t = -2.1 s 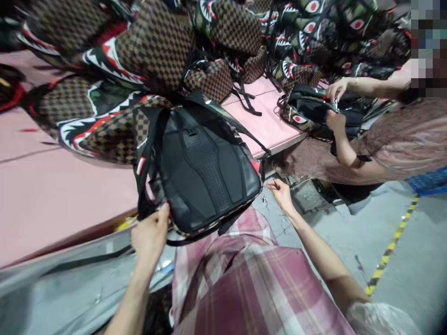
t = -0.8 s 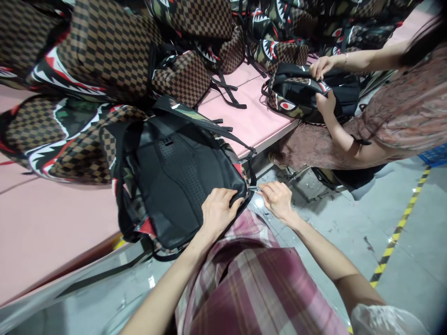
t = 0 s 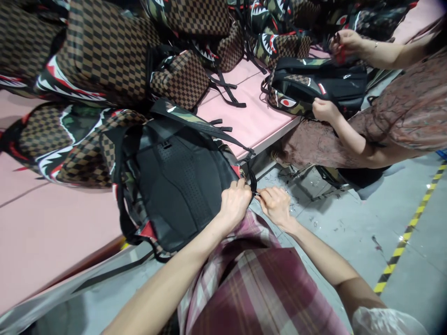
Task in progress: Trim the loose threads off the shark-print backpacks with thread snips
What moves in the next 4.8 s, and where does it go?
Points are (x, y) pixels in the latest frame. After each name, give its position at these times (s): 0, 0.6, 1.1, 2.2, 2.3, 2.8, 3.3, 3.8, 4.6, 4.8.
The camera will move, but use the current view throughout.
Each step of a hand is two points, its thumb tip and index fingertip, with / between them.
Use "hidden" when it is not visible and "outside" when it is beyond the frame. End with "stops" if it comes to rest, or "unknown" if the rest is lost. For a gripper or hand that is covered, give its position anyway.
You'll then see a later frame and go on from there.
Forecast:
shark-print checkered backpack: (182, 184) (188, 185) (188, 185) (189, 184) (188, 184) (186, 184) (186, 178) (187, 176) (194, 171) (188, 173)
thread snips: (257, 195) (263, 189) (262, 191) (254, 189) (252, 190) (256, 213) (181, 268) (202, 235) (257, 169) (257, 169)
left hand: (242, 191)/(245, 193) (255, 218)/(244, 228) (246, 192)/(245, 195) (219, 201)/(221, 199) (219, 201)/(220, 199) (176, 225)/(180, 219) (167, 222)/(173, 231) (173, 217)/(176, 228) (160, 198)/(168, 192) (176, 210)/(179, 210)
right hand: (257, 196)/(258, 193) (263, 192)/(263, 189) (264, 193)/(263, 190) (257, 192)/(256, 189) (255, 192)/(254, 188) (250, 216)/(247, 209) (185, 261)/(188, 244) (208, 233)/(198, 230) (245, 171)/(248, 166) (246, 171)/(249, 166)

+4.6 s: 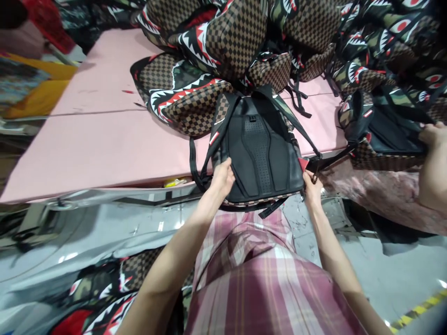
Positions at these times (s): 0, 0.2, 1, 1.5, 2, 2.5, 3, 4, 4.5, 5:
shark-print checkered backpack: (258, 154) (255, 153) (252, 156) (251, 155) (251, 154) (253, 152) (249, 154) (246, 152) (257, 149) (252, 152)
thread snips: (314, 177) (312, 177) (255, 220) (242, 215) (264, 212) (310, 180) (303, 178) hidden hidden hidden
left hand: (233, 163)/(239, 161) (243, 178)/(244, 179) unknown
right hand: (304, 174)/(303, 171) (304, 174)/(303, 171) (255, 225)/(258, 213) (241, 215)/(244, 213) (259, 214)/(258, 208) (302, 175)/(303, 174) (298, 179)/(299, 177) (303, 172)/(301, 176) unknown

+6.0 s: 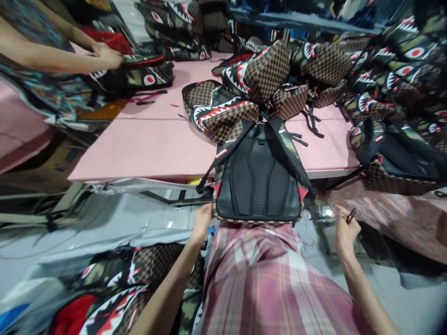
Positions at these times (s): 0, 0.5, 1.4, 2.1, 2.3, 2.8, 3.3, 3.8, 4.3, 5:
shark-print checkered backpack: (263, 168) (259, 172) (258, 173) (259, 181) (261, 185) (262, 183) (263, 185) (258, 175) (255, 183) (257, 185)
thread snips: (350, 216) (259, 211) (249, 218) (277, 199) (269, 183) (238, 159) (234, 158) (256, 174) (276, 189) (279, 187)
right hand: (339, 210)/(333, 207) (261, 218)/(263, 209) (252, 218)/(253, 217) (280, 202)/(279, 199) (273, 185)/(273, 180) (241, 160)/(244, 163) (238, 159)/(238, 163) (299, 167)/(302, 164) (272, 188)/(274, 178) (275, 183)/(275, 175)

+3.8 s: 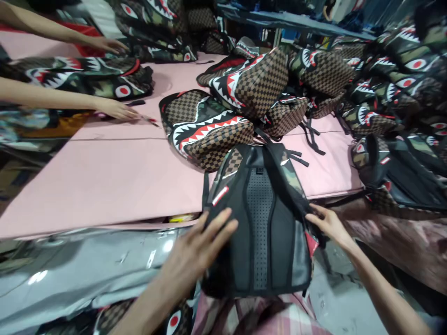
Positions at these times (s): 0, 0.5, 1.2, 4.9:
shark-print checkered backpack: (257, 223) (262, 220) (263, 224) (169, 166)
thread snips: (254, 222) (280, 239) (284, 239) (313, 234)
left hand: (209, 236)/(235, 222) (242, 239)/(235, 222) (244, 242)/(234, 223) (208, 142)/(202, 143)
right hand: (309, 212)/(310, 204) (276, 240)/(277, 222) (279, 235)/(277, 219) (305, 233)/(301, 235)

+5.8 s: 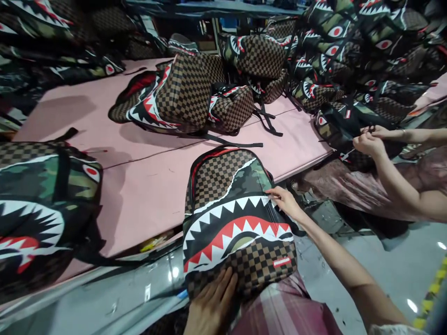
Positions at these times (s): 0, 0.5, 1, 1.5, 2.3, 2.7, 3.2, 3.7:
shark-print checkered backpack: (236, 223) (235, 221) (236, 217) (238, 214) (237, 217) (230, 217) (224, 179) (227, 172)
thread snips: (281, 196) (278, 188) (277, 184) (273, 178) (267, 168) (258, 195) hidden hidden
left hand: (227, 297)/(237, 279) (254, 192)/(254, 190) (259, 192)/(251, 189) (250, 183)/(251, 183) (252, 183)/(246, 173) stops
right hand: (269, 197)/(265, 194) (272, 193)/(271, 185) (269, 189)/(269, 183) (260, 178)/(261, 171) (257, 173)/(259, 175) (270, 214)/(259, 198) (264, 205)/(261, 201) (259, 205)/(261, 206)

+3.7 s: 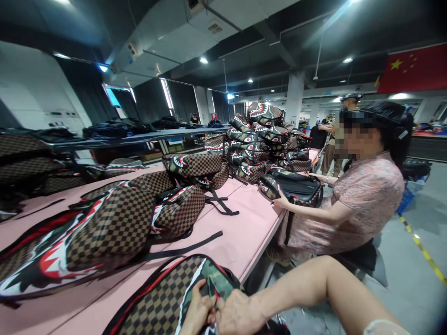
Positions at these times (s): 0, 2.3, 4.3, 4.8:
shark-print checkered backpack: (178, 302) outside outside outside
left hand: (219, 291)/(206, 282) outside outside outside
right hand: (232, 332)/(236, 330) (202, 270)/(201, 274) (215, 263)/(217, 264) (241, 301)/(242, 309)

